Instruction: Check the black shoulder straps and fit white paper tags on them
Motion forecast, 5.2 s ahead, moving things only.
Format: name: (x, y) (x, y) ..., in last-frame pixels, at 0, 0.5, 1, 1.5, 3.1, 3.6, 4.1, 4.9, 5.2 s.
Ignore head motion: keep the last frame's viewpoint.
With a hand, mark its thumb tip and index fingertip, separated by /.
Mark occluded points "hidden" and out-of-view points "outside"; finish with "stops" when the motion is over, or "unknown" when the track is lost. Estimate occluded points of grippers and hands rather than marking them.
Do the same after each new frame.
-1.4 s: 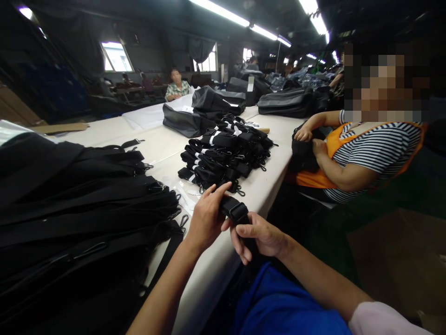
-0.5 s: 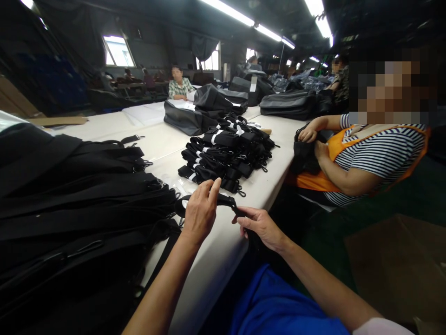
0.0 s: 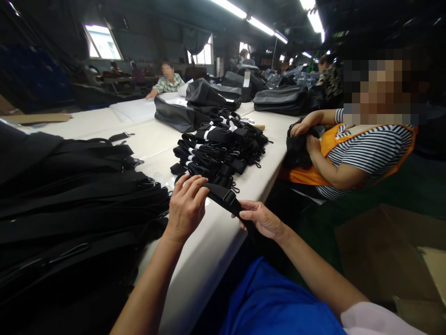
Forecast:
black shoulder strap with buckle: (223, 197) (219, 206) (241, 214) (257, 218) (225, 204) (255, 202) (292, 220) (236, 190) (226, 195)
left hand: (205, 192)/(209, 194) (175, 186)/(180, 186) (222, 215)/(228, 215) (233, 209)/(236, 209) (223, 207)/(243, 194) (208, 202)/(223, 202) (223, 221)/(232, 220) (222, 194)/(225, 196) (214, 191)/(217, 187)
right hand: (240, 214)/(232, 205) (250, 223)/(245, 229) (271, 205)/(264, 211) (271, 223)/(257, 232) unknown

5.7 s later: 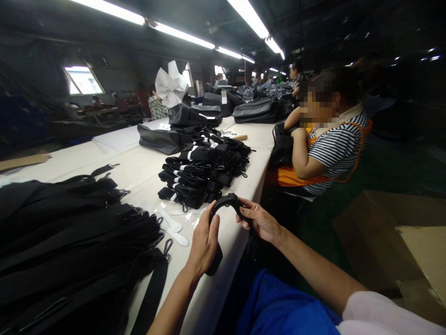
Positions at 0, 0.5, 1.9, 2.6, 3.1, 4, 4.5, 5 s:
black shoulder strap with buckle: (227, 202) (246, 206) (209, 230) (224, 214) (230, 210) (131, 232) (135, 234) (134, 236)
bunch of white serrated paper tags: (197, 209) (197, 209) (197, 209) (197, 209) (197, 209) (197, 209) (200, 212) (188, 213)
left hand: (218, 214)/(216, 200) (213, 213)/(224, 208) (202, 214)/(206, 207) (221, 217)/(226, 206) (239, 225)/(232, 208) (139, 236)/(143, 238) (138, 237)/(146, 236) (143, 236)/(148, 237)
right hand: (240, 207)/(232, 199) (272, 213)/(249, 192) (215, 237)/(211, 244) (225, 221)/(221, 231) (224, 217)/(226, 210) unknown

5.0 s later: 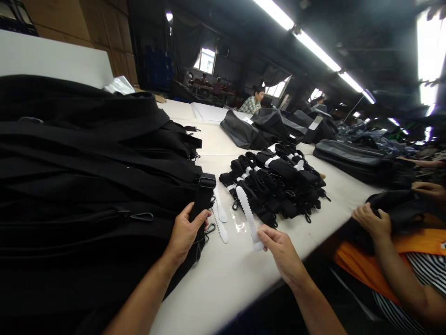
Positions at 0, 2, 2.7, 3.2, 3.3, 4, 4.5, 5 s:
black shoulder strap with buckle: (202, 202) (198, 208) (203, 207) stops
bunch of white serrated paper tags: (249, 218) (215, 218) (222, 219) (224, 217) (223, 216) (223, 221) (237, 210) (226, 221)
left hand: (210, 209)/(208, 211) (212, 220)/(200, 211) (219, 218)/(210, 208) (221, 219)/(212, 210) (220, 217)/(210, 210) (220, 223)/(212, 214) (218, 219)/(208, 214) (221, 222)/(211, 213)
right hand: (257, 229)/(257, 243) (219, 211)/(218, 221) (223, 212)/(218, 212) (218, 212)/(222, 219) (227, 204)/(224, 213) (218, 213)/(217, 219) (246, 193)/(241, 201) (219, 219)/(218, 212)

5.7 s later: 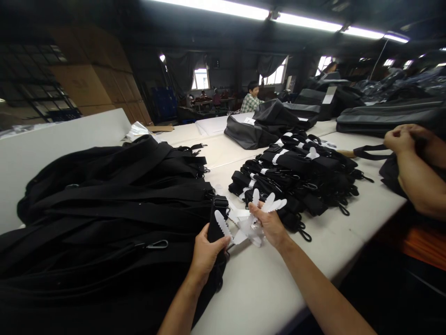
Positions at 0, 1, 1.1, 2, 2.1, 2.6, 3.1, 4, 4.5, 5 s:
black shoulder strap with buckle: (217, 223) (208, 219) (208, 220) (206, 218) (206, 219) (209, 217) (212, 219) (217, 223) (210, 219) (214, 222)
bunch of white serrated paper tags: (249, 221) (265, 242) (261, 243) (228, 274) stops
small stack of white serrated paper tags: hidden (234, 218) (234, 218) (230, 208) (228, 203) (239, 224) (248, 218) (233, 238) (274, 213) (233, 238)
left hand: (232, 235)/(224, 230) (219, 224)/(217, 224) (219, 225)/(217, 225) (218, 224)/(216, 224) (218, 224)/(216, 224) (222, 226)/(222, 226) (227, 234)/(220, 228) (233, 241)/(226, 232) (226, 233)/(219, 223) (231, 238)/(224, 227)
right hand: (245, 207)/(251, 216) (265, 236)/(274, 231) (260, 224)/(265, 218) (226, 202)/(231, 203) (227, 198)/(231, 200) (237, 212)/(242, 220) (247, 206)/(252, 214) (229, 226)/(234, 233) (270, 205)/(272, 208) (222, 231)/(229, 238)

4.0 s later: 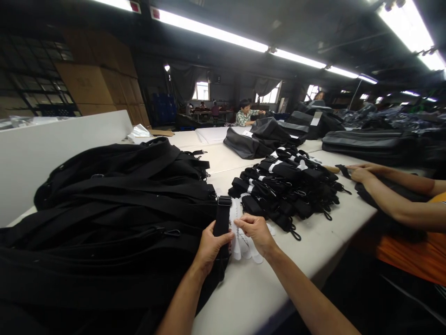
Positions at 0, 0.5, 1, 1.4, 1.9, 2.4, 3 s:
black shoulder strap with buckle: (222, 219) (216, 215) (219, 217) (219, 218) (223, 220) (217, 217) (213, 213)
small stack of white serrated paper tags: (236, 231) (271, 212) (236, 232) (241, 227) (240, 236) (259, 222) (253, 224)
left hand: (237, 233)/(229, 228) (230, 227)/(222, 220) (235, 231)/(227, 223) (235, 231)/(227, 224) (237, 232)/(230, 227) (231, 227)/(223, 223) (227, 222)/(220, 221)
right hand: (233, 220)/(237, 228) (268, 205)/(269, 209) (227, 225)/(232, 232) (239, 218)/(234, 221) (233, 229)/(225, 228) (258, 213)/(259, 205) (245, 217)/(247, 213)

